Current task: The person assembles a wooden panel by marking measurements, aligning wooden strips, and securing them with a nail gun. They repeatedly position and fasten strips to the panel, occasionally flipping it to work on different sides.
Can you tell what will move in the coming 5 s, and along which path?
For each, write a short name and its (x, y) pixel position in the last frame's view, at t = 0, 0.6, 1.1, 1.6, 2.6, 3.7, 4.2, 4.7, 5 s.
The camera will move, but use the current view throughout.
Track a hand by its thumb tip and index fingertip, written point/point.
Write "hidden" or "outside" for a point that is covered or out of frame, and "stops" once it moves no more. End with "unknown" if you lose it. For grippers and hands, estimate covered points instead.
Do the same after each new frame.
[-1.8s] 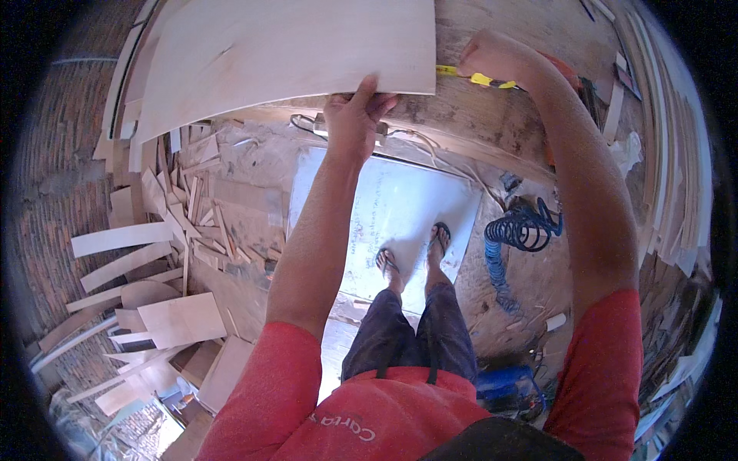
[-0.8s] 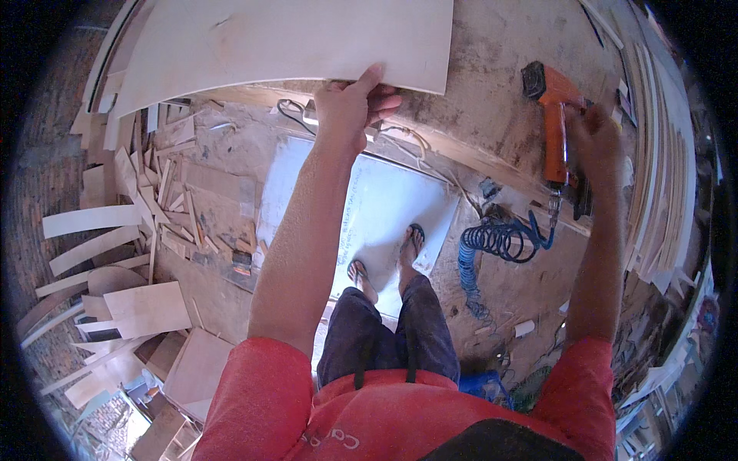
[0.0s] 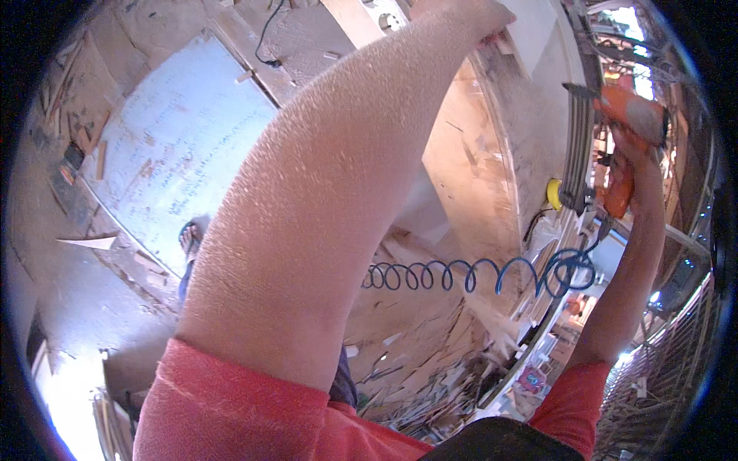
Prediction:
plywood panel: (525, 25) (523, 2) (522, 2) (522, 0) outside outside outside outside outside
orange nail gun: (620, 138) (603, 94) (602, 92) (600, 88) (602, 83) (508, 375) (600, 138) (564, 108) (558, 114)
left hand: (515, 18)/(488, 23) (505, 12)/(485, 22) (505, 14)/(481, 18) (508, 17)/(479, 15) (505, 15)/(468, 8) (67, 333)/(57, 327) unknown
right hand: (612, 128)/(606, 127) (586, 71)/(580, 76) (586, 66)/(580, 63) (587, 67)/(581, 70) (584, 65)/(580, 72) (482, 344)/(485, 311) (558, 156)/(572, 143) (546, 131)/(552, 127) (550, 144)/(553, 148)

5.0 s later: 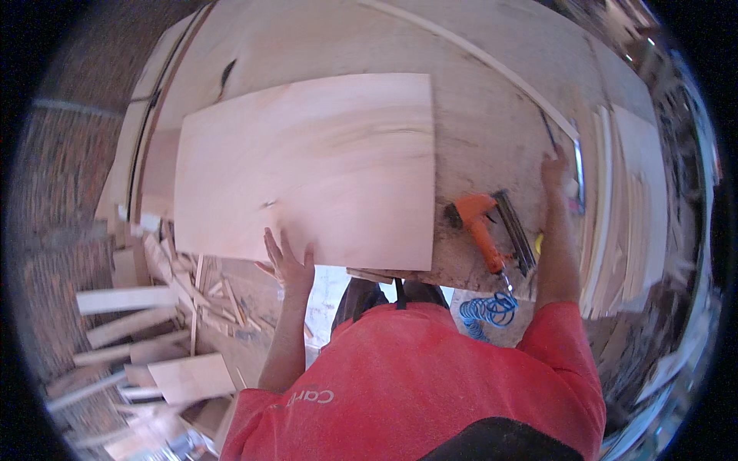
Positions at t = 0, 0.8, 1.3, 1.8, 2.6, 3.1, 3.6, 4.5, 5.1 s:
plywood panel: (306, 171) (301, 179) (286, 179) (285, 177) (236, 141) (242, 125) (243, 119) (268, 116) (296, 111)
blue pen: (549, 130) (531, 193) (330, 261) (335, 253) (273, 206) (226, 112) (249, 104) (438, 45) (491, 113)
left hand: (309, 246)/(278, 231) (252, 261)/(263, 258) (260, 241)/(269, 243) (275, 237)/(285, 238) (189, 184)/(215, 167) (210, 161)/(235, 149) (203, 156)/(225, 142) (200, 163)/(221, 152) (182, 174)/(203, 156)
right hand: (544, 155)/(552, 150) (521, 198)/(520, 196) (332, 247)/(330, 253) (338, 239)/(336, 247) (277, 194)/(275, 199) (197, 108)/(237, 126) (237, 127)/(246, 127) (380, 54)/(384, 53) (454, 133)/(455, 126)

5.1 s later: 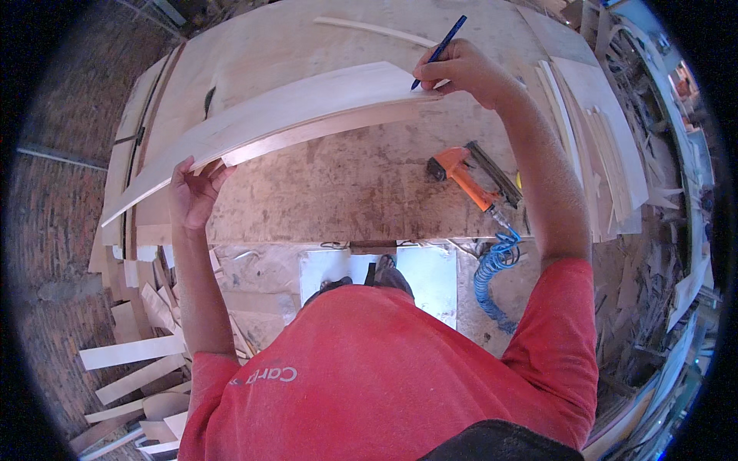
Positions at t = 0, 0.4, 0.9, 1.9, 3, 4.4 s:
plywood panel: (283, 109) (279, 115) (277, 115) (280, 124) (267, 196) (227, 215)
blue pen: (439, 52) (441, 55) (448, 58) (438, 75) (429, 211) hidden
left hand: (189, 159)/(207, 146) (189, 162)/(204, 149) (192, 162)/(208, 150) (197, 172)/(210, 158) (255, 249)/(261, 244) (194, 246)/(176, 228)
right hand: (418, 73)/(417, 73) (420, 75)/(418, 76) (425, 76)/(423, 76) (415, 94)/(415, 95) (408, 210)/(407, 206) (359, 228)/(351, 212)

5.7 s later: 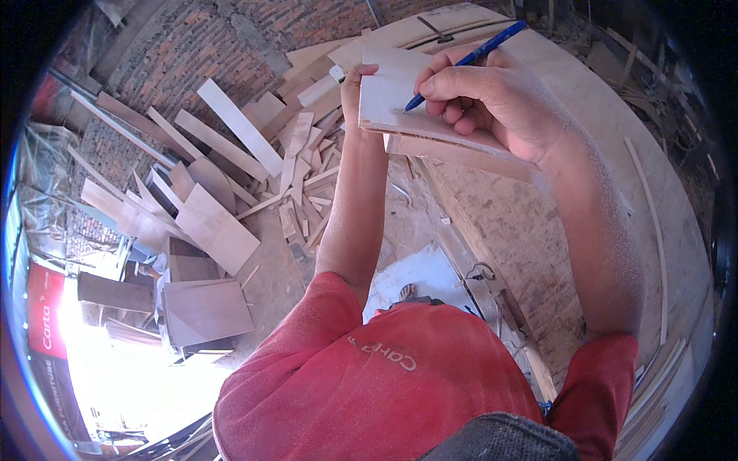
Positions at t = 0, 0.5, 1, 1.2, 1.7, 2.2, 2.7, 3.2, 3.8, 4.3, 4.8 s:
plywood panel: (401, 86) (401, 92) (509, 122) (538, 125) (542, 115) (563, 121) (578, 122) (587, 119) (569, 117) (497, 189) (484, 195)
blue pen: (465, 63) (473, 76) (594, 273) (625, 284) (646, 295) (678, 291) (695, 260) (704, 229) (687, 256) (505, 329) (483, 332)
left hand: (370, 68)/(381, 62) (372, 76)/(389, 67) (508, 117)/(475, 93) (549, 124)/(508, 103) (600, 155)/(540, 125) (513, 101)/(496, 63) (582, 83)/(583, 43) (597, 79)/(596, 41) (564, 84)/(562, 48) (419, 203)/(408, 192) (446, 247)/(451, 253)
right hand: (421, 84)/(416, 89) (438, 92)/(430, 97) (557, 249)/(591, 215) (598, 254)/(631, 233) (629, 271)/(654, 258) (663, 265)/(690, 259) (681, 232)/(705, 227) (687, 210)/(711, 203) (669, 237)/(695, 225) (495, 321)/(503, 320) (479, 329)/(486, 319)

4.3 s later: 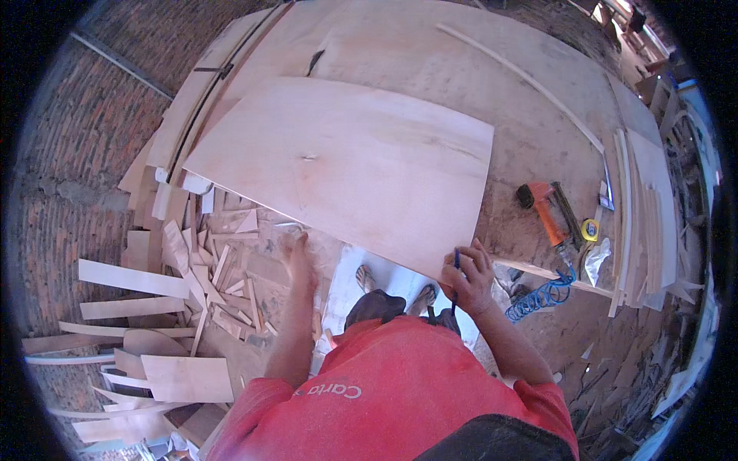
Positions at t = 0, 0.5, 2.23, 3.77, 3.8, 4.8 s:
plywood panel: (352, 167) (329, 182) (422, 143) (405, 183) stops
blue pen: (457, 274) (443, 284) (593, 136) (485, 255) (485, 255) (492, 253)
long wooden strip: (530, 81) (530, 81) (550, 88) (413, 215) (412, 216) (403, 226)
left hand: (299, 234)/(284, 231) (354, 246)/(362, 246) (382, 241)/(379, 244) (351, 222)/(336, 224) stops
right hand: (443, 274)/(448, 270) (438, 284)/(437, 273) (571, 133)/(579, 126) (471, 259)/(473, 241) (471, 259)/(473, 241) (476, 258)/(480, 242)

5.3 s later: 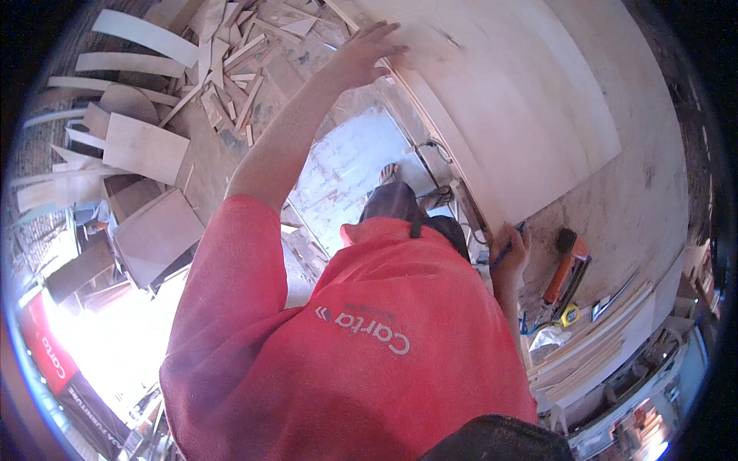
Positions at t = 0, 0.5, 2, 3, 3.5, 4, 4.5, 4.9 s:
blue pen: (507, 245) (508, 247) (508, 247) (498, 252) (498, 247) (495, 249) (513, 171) (448, 92)
long wooden strip: (444, 129) (446, 127) (450, 139) (436, 130) (440, 139) stops
left hand: (389, 68)/(408, 47) (393, 73)/(406, 58) (403, 80)/(410, 57) (392, 88)/(403, 67) (385, 84)/(400, 64) (396, 90)/(396, 64) (404, 94)/(409, 50) (407, 96)/(411, 50)
right hand: (491, 234)/(506, 227) (490, 236)/(505, 229) (490, 235)/(506, 228) (487, 239)/(499, 228) (484, 236)/(498, 230) (486, 236)/(498, 226) (497, 156)/(495, 152) (435, 91)/(432, 89)

